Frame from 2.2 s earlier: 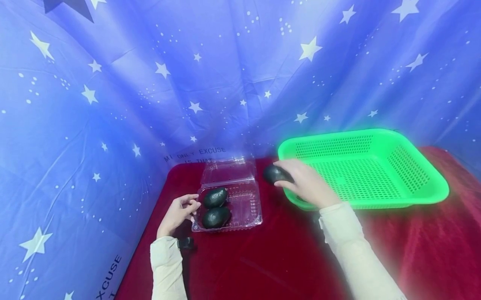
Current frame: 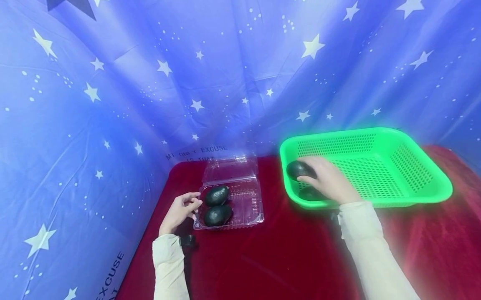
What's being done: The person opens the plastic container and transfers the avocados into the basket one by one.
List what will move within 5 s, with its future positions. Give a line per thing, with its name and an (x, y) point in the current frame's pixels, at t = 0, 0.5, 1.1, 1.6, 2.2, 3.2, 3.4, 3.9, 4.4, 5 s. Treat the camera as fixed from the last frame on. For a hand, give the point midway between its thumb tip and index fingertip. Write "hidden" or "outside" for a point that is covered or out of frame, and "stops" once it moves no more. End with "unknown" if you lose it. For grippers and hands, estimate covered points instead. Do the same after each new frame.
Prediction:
dark green avocado: (301, 171) (304, 174) (305, 176) stops
right hand: (304, 169) (308, 172) (308, 174) (307, 175) (308, 175) (304, 172) (298, 172) (283, 176) (273, 180) (261, 190)

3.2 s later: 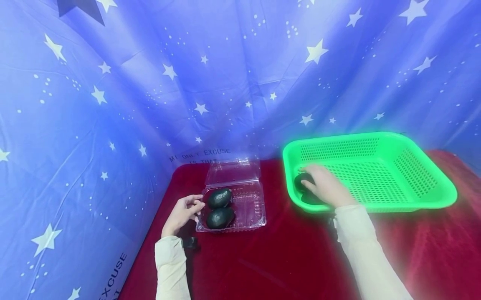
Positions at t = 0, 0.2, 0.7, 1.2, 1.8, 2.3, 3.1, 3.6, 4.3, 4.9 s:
right hand: (307, 176) (301, 175) (286, 179) (276, 183) (264, 193) (255, 198) (241, 208) (236, 211) (230, 214) (226, 216)

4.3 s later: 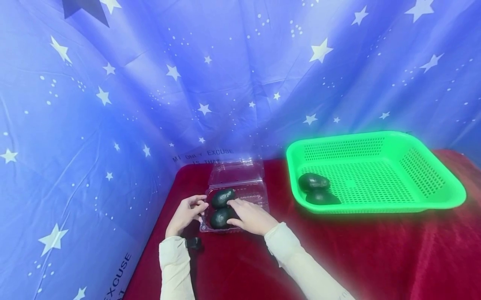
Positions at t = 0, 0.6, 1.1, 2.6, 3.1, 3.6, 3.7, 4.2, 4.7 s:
dark green avocado: (224, 218) (224, 218) (222, 218) (231, 211) (239, 204) (250, 196) (252, 196) (265, 188) (281, 182)
right hand: (234, 214) (230, 217) (226, 219) (236, 212) (245, 206) (255, 198) (258, 196) (270, 188) (286, 182)

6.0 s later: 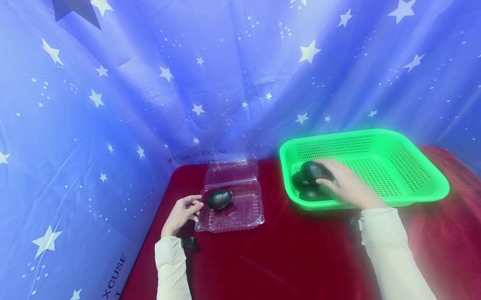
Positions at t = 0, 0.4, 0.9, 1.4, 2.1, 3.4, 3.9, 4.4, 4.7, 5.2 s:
dark green avocado: (316, 172) (321, 173) (328, 174) (330, 177) (330, 183) (336, 186) stops
right hand: (321, 170) (327, 171) (332, 171) (333, 176) (334, 180) (288, 178) (268, 184) (252, 192) (245, 194) (233, 199)

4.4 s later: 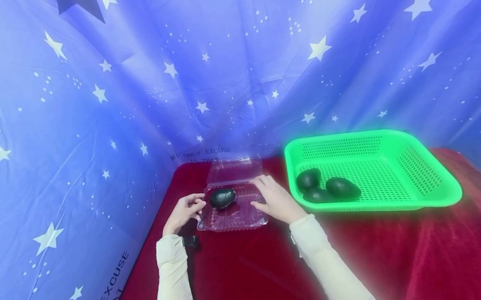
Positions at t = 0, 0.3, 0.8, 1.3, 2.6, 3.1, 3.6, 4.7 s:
dark green avocado: (222, 197) (222, 197) (222, 197) (221, 199) (221, 210) (221, 208) (227, 199) (257, 180)
right hand: (256, 192) (249, 195) (237, 199) (228, 205) (224, 212) (224, 209) (230, 201) (262, 181)

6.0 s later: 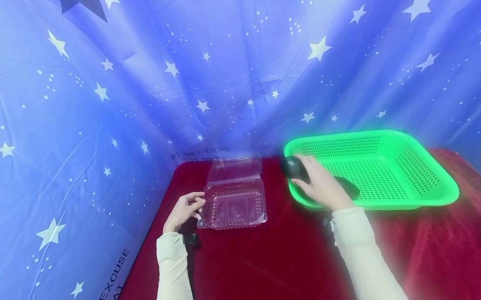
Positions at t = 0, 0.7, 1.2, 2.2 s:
dark green avocado: (295, 168) (311, 168) (320, 172) (329, 177)
right hand: (299, 167) (318, 167) (327, 170) (335, 174)

